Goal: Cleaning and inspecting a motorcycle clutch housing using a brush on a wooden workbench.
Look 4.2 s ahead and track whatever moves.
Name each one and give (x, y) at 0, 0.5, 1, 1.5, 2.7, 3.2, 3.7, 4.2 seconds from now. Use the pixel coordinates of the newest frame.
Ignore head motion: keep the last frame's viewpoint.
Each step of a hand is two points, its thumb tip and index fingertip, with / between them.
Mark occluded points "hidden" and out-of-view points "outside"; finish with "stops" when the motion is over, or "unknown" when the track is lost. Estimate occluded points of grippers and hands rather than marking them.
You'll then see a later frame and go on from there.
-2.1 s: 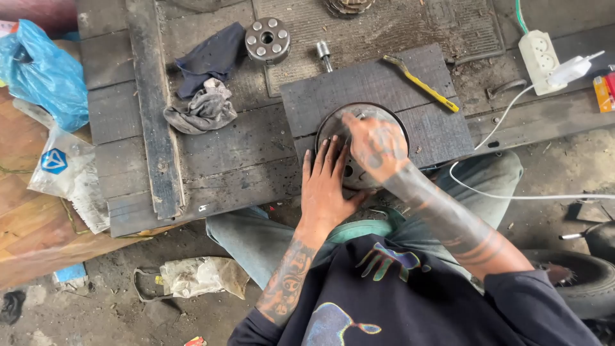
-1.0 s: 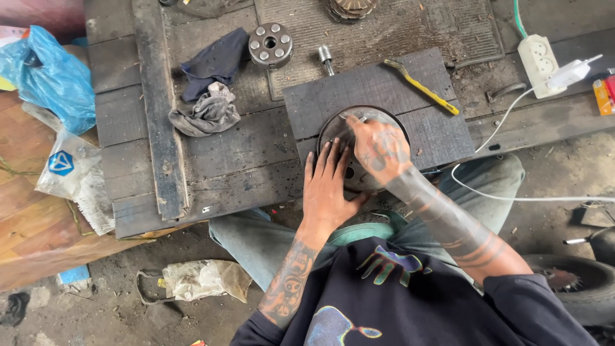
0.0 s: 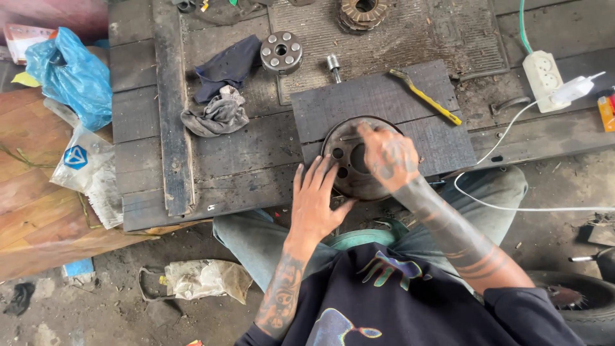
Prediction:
round metal clutch housing: (364, 158) (366, 157) (366, 159) (367, 160) (375, 148) (370, 138) stops
thin metal scraper tool: hidden hidden (378, 125) (371, 119) (387, 138) (373, 163) stops
left hand: (356, 205)/(338, 165) (356, 200)/(340, 162) (363, 189)/(337, 153) (366, 190)/(338, 152) (387, 202)/(358, 171) (359, 183)/(342, 139) stops
right hand: (369, 141)/(359, 131) (369, 151)/(355, 141) (381, 126)/(374, 120) (375, 122)/(380, 123) (394, 148)/(389, 140) (384, 167)/(376, 162) (384, 168)/(377, 167) (382, 169)/(376, 169)

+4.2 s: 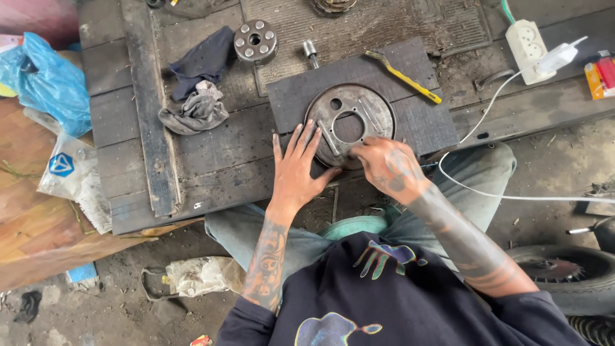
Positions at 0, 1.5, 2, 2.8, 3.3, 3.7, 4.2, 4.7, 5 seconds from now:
round metal clutch housing: (349, 126) (349, 125) (349, 125) (347, 124) (301, 119) (257, 135) (287, 133) (294, 132) (308, 129)
thin metal scraper tool: (353, 152) hidden hidden (402, 154) (431, 169) stops
left hand: (342, 170)/(321, 129) (340, 173)/(321, 132) (342, 172)/(320, 130) (351, 187)/(341, 140) (299, 140)/(286, 132) (226, 148)/(224, 153) (255, 145)/(251, 141) (262, 151)/(252, 153) (302, 173)/(325, 151)
right hand: (363, 156)/(357, 157) (350, 157)/(342, 156) (346, 152)/(340, 156) (396, 154)/(397, 157) (422, 167)/(416, 164) stops

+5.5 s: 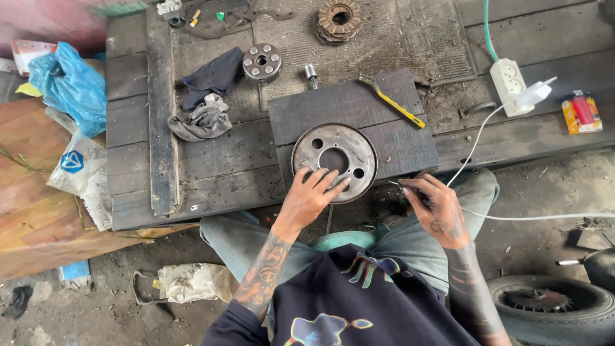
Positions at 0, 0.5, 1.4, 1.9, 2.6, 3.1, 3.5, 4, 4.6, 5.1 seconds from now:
round metal clutch housing: (333, 162) (332, 162) (334, 161) (335, 162) (335, 162) (330, 143) (329, 145) (327, 151) (336, 165) (337, 156)
thin metal scraper tool: (412, 189) (392, 163) (376, 168) (371, 161) (383, 163) (412, 163) (409, 169) (389, 167) stops
left hand: (335, 191)/(345, 181) (347, 212)/(345, 169) (355, 164)/(337, 136) (353, 165)/(339, 138) (352, 172)/(338, 139) (346, 167)/(352, 148) (300, 138)/(285, 119) (303, 159)/(278, 135) (319, 176)/(287, 160) (334, 187)/(309, 134)
right hand: (405, 187)/(400, 183) (391, 163)/(385, 153) (375, 175)/(372, 166) (376, 174)/(368, 163) (384, 167)/(379, 163) (417, 173)/(411, 159) (404, 175)/(402, 159) (386, 169)/(384, 165) (383, 168)/(381, 163) (389, 171)/(385, 165)

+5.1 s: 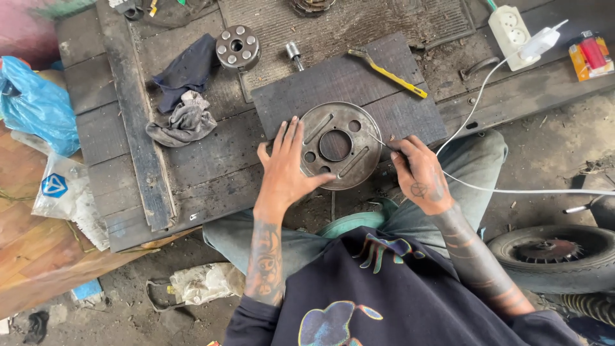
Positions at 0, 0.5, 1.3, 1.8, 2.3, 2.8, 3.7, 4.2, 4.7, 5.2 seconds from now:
thin metal scraper tool: (392, 148) (357, 121) (334, 116) (333, 115) (335, 114) (363, 113) (361, 111) (356, 112) (340, 114) (362, 99)
left hand: (338, 179)/(302, 124) (347, 174)/(307, 135) (350, 173)/(311, 135) (348, 172)/(311, 135) (349, 171)/(311, 135) stops
right hand: (395, 153)/(389, 146) (364, 133)/(362, 129) (352, 121)/(340, 114) (345, 125)/(337, 113) (342, 125)/(338, 118) (339, 119)/(338, 113) (339, 110)/(349, 120) (334, 115)/(344, 128) (344, 111)/(355, 120) (362, 97)/(367, 108)

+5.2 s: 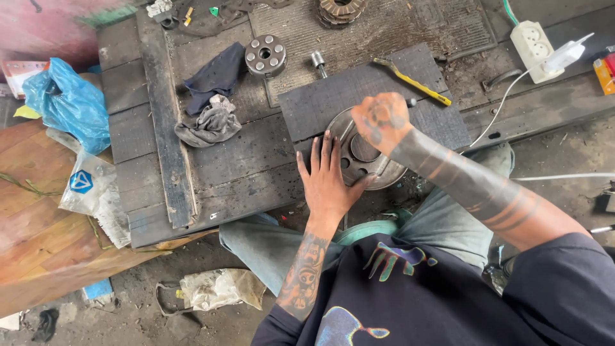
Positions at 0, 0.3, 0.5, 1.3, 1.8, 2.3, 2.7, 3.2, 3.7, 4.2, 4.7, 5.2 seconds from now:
round metal clutch housing: (366, 148) (368, 150) (368, 149) (371, 148) (372, 151) (375, 151) (375, 150) (370, 147) (369, 149) (371, 149) (355, 140) (359, 142)
thin metal scraper tool: (383, 109) (381, 111) (387, 107) (373, 135) (387, 119) (374, 133) (376, 135) (385, 150) (394, 167) (432, 143) (454, 108) (403, 128)
left hand: (372, 174)/(337, 138) (373, 175)/(338, 139) (374, 175)/(338, 140) (372, 180)/(325, 138) (379, 178)/(328, 141) (378, 175)/(327, 139) (376, 176)/(328, 139) (362, 183)/(326, 141) (373, 179)/(326, 142) (387, 183)/(360, 144) (379, 179)/(348, 142) (374, 174)/(347, 137)
right hand: (384, 106)/(388, 117) (357, 121)/(373, 130) (366, 123)/(373, 124) (351, 147)/(358, 153) (356, 129)/(369, 135) (354, 125)/(360, 137) (355, 130)/(372, 134) (346, 156)/(357, 166) (401, 170)/(407, 179) (428, 142)/(425, 138) (447, 114)/(443, 88) (393, 126)/(390, 124)

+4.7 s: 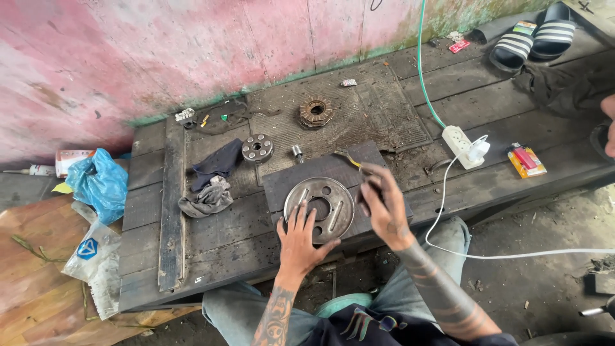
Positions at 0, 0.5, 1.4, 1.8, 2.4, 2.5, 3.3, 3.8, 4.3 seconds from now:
thin metal scraper tool: (370, 183) (345, 197) (353, 233) (351, 233) (355, 218) (352, 230) (339, 197) (327, 196) (317, 197)
left hand: (339, 242)/(315, 211) (335, 238)/(313, 207) (336, 237)/(307, 198) (336, 238)/(307, 199) (336, 237)/(307, 199) (337, 239)/(306, 202) (327, 225)/(310, 200) (328, 226)/(301, 194) (328, 228)/(296, 192)
right hand: (366, 186)/(361, 169) (337, 196)/(336, 195) (361, 235)/(351, 231) (362, 231)/(353, 230) (361, 227)/(354, 226) (360, 231)/(353, 231) (344, 203)/(346, 211) (323, 209)/(336, 207) (322, 199)/(326, 202)

